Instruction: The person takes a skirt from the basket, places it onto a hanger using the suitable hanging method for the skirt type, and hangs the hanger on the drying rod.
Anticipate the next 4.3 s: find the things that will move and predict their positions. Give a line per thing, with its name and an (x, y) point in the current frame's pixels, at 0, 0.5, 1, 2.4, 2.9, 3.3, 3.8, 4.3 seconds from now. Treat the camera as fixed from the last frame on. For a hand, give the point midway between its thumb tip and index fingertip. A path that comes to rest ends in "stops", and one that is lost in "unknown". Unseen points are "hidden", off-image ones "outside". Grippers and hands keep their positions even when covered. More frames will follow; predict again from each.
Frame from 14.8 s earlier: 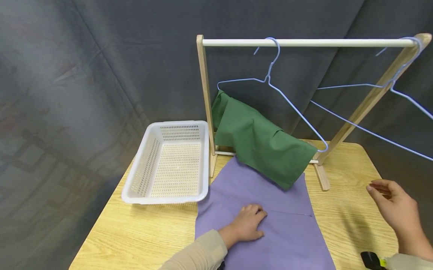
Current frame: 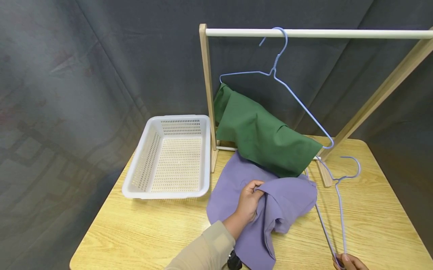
purple skirt: (268, 204) (269, 204) (269, 204) (273, 209) stops
blue wire hanger: (332, 194) (331, 195) (330, 196) hidden (322, 197) stops
left hand: (269, 189) (269, 186) (271, 185) (279, 194) (283, 199) stops
right hand: (346, 259) (340, 258) (336, 262) unknown

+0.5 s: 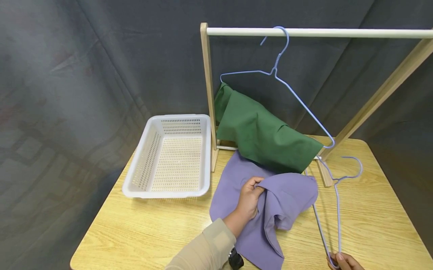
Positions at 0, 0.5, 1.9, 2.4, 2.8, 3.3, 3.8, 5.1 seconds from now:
blue wire hanger: (331, 195) (330, 196) hidden (322, 196) stops
left hand: (270, 186) (271, 185) (280, 193) (283, 198) (283, 200) (281, 198) (281, 199) (290, 233)

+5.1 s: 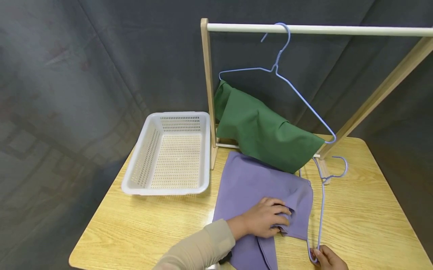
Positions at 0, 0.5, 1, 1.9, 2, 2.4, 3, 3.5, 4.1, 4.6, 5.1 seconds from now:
purple skirt: (264, 197) (261, 195) (262, 194) (262, 196) (262, 196) (262, 197) (263, 197) (263, 197) (263, 196) (266, 215) (266, 215)
blue wire hanger: (321, 194) (321, 194) (321, 195) (318, 193) (318, 193) (316, 193) (314, 194) (309, 193) (307, 193) stops
left hand: (289, 230) (288, 220) (285, 214) (285, 219) (285, 219) (287, 219) (287, 218) (285, 215) (283, 212) stops

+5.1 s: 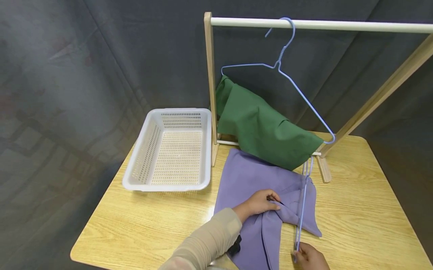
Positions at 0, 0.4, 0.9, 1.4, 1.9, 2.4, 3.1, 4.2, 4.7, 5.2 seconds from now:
blue wire hanger: (304, 191) (302, 191) (298, 191) (295, 191) (295, 191) (294, 191) (294, 191) (292, 193) stops
left hand: (284, 207) (283, 206) (282, 204) (281, 201) (284, 190) (284, 173) (293, 166) (290, 163) (289, 165) (288, 167)
right hand: (301, 259) (302, 260) (300, 258) (299, 257) (299, 257) (298, 257) (298, 256) (318, 235) (326, 224) (325, 221)

